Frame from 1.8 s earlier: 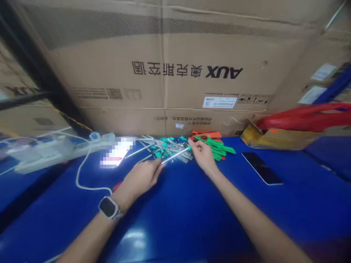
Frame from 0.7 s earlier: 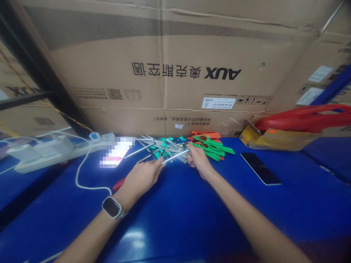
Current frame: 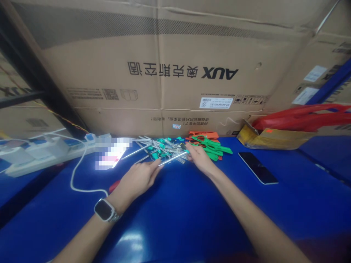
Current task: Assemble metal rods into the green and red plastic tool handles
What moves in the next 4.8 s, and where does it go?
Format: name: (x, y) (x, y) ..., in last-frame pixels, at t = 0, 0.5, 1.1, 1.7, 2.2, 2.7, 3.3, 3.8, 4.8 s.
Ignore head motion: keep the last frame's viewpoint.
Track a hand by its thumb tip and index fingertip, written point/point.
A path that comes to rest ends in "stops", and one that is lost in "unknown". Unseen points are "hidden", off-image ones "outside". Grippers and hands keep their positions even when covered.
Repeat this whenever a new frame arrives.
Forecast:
red tool handle with metal rod: (149, 170) (149, 170) (151, 170) (154, 169) (153, 167) (155, 164) (160, 163) (168, 155) (172, 150)
small teal plastic collar: (187, 151) hidden hidden hidden hidden hidden (163, 160) (168, 154) (176, 142)
left hand: (161, 167)/(158, 170) (161, 168)/(157, 171) (162, 167)/(158, 170) (164, 168)/(159, 171) (164, 165)/(160, 168) (162, 166)/(159, 164) (161, 169)/(162, 154) (163, 166)/(162, 159) (174, 169)/(171, 172)
right hand: (184, 143)/(191, 157) (186, 143)/(196, 157) (185, 143)/(191, 154) (189, 139)/(179, 153) (171, 145)/(169, 151) (171, 152)/(174, 153) (154, 163)/(158, 164) (169, 149)/(170, 151) (162, 155)/(161, 161)

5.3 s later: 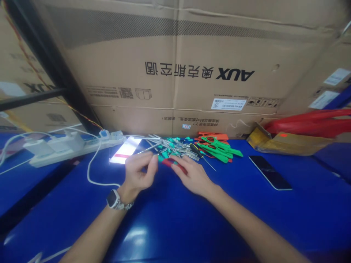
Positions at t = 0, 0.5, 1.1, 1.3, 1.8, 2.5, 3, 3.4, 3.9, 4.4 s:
red tool handle with metal rod: (167, 161) (166, 174) (174, 172) (171, 171) (166, 174) stops
black and yellow screwdriver: (195, 150) (195, 150) (198, 150) (195, 143) (189, 142) (199, 142) (200, 142) (200, 142) (196, 143) (200, 140)
left hand: (157, 156)/(154, 175) (173, 162)/(165, 173) (183, 156)/(178, 163) (174, 163)/(172, 166) (170, 176)/(170, 169) (176, 163)/(176, 165) (175, 162)/(175, 165) (175, 162)/(176, 166) (174, 163)/(175, 168) (184, 166)/(181, 162)
right hand: (174, 167)/(170, 158) (173, 167)/(172, 164) (198, 155)/(198, 150) (193, 147)/(195, 144) (183, 147)/(189, 143) (191, 144)/(198, 143) (191, 144)/(199, 143) (190, 145)/(198, 143) (186, 149)/(192, 143) (190, 146)/(197, 143)

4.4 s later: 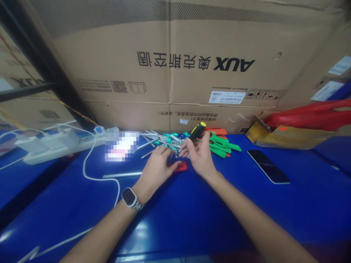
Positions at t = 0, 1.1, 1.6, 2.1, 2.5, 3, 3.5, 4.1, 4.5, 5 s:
red tool handle with metal rod: (163, 169) (157, 167) (156, 168) (150, 169) (150, 169) (150, 169) (150, 168) (148, 169) (149, 167) (154, 167)
black and yellow screwdriver: (195, 134) (188, 140) (181, 141) (180, 140) (179, 140) (182, 140) (180, 140) (178, 140) (181, 143) (185, 140)
left hand: (180, 162)/(177, 157) (178, 168)/(178, 162) (179, 168)/(178, 163) (182, 155)/(181, 157) (180, 156)/(184, 158) (182, 153)/(185, 156) (181, 153)/(182, 156) (180, 155)/(181, 158) (182, 158)/(183, 158) (178, 168)/(179, 163)
right hand: (186, 140)/(193, 138) (180, 147)/(186, 143) (171, 149)/(180, 148) (171, 148)/(179, 147) (178, 147)/(179, 147) (177, 147)/(177, 144) (174, 147)/(177, 144) (172, 148)/(179, 147) (176, 152)/(178, 152) (174, 146)/(178, 141)

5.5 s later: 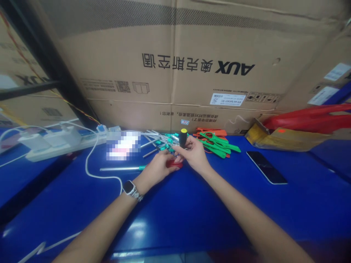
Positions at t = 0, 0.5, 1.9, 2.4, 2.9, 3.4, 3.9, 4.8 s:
red tool handle with metal rod: (155, 167) (154, 167) (178, 138) (171, 129) (172, 127) (174, 130) (168, 131) (169, 133)
small teal plastic collar: (141, 168) (141, 168) (173, 136) (168, 131) (164, 127) (165, 130) (160, 131) (159, 132)
black and yellow screwdriver: (183, 140) (185, 141) (191, 166) stops
left hand: (180, 167)/(178, 164) (179, 167)/(179, 162) (175, 140)/(180, 135) (165, 129)/(166, 132) (188, 138)/(187, 134) (191, 143)/(188, 139) (175, 138)/(173, 139) (200, 142)/(203, 141)
right hand: (172, 146)/(182, 145) (175, 147)/(181, 147) (186, 144)/(183, 139) (180, 131)/(180, 130) (186, 127)/(182, 125) (188, 130)/(182, 128) (181, 134)/(181, 134) (221, 149)/(219, 142)

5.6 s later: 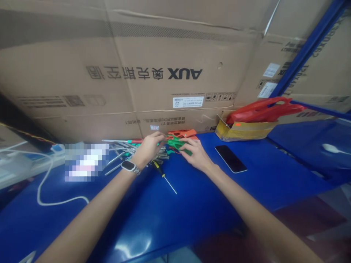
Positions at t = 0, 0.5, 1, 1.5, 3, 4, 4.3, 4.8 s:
green plastic tool handle: (178, 145) (150, 154) (127, 183) (138, 181) stops
metal rod with wires and igniter parts: hidden hidden hidden hidden (129, 147) (105, 185) (102, 184) (82, 187)
left hand: (165, 141)/(168, 143) (151, 168)/(156, 167) (130, 187)/(131, 175) (141, 187)/(141, 178) (128, 148)/(133, 146) (99, 169)/(106, 154) (91, 162)/(88, 148) (128, 176)/(138, 171)
right hand: (180, 151)/(179, 153) (150, 159)/(150, 149) (134, 187)/(129, 180) (163, 161)/(160, 156) (148, 151)/(149, 153) (152, 176)/(146, 176) (153, 176)/(146, 176) (149, 176)/(145, 176)

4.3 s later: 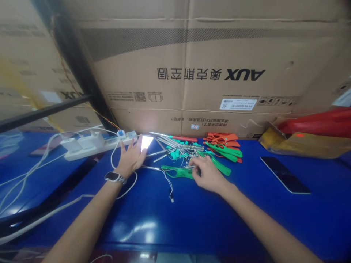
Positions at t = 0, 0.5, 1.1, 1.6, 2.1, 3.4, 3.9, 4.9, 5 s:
metal rod with wires and igniter parts: (154, 168) (142, 166) (154, 169) (143, 167) (150, 169) (123, 168) (142, 170) (139, 169) (139, 169)
left hand: (144, 147)/(142, 136) (175, 167)/(183, 163) (142, 148)/(141, 137) (176, 172)/(182, 164) (136, 147)/(137, 136) (149, 166)/(155, 153) (134, 148)/(139, 137) (179, 176)/(178, 167) (180, 174)/(179, 167)
right hand: (196, 171)/(190, 170) (193, 171)/(190, 169) (191, 171)/(188, 169) (191, 171)/(190, 170) (189, 173)/(189, 172) (186, 173)/(184, 172) (186, 173)/(184, 173) (190, 169)/(188, 166) (190, 170)/(188, 167)

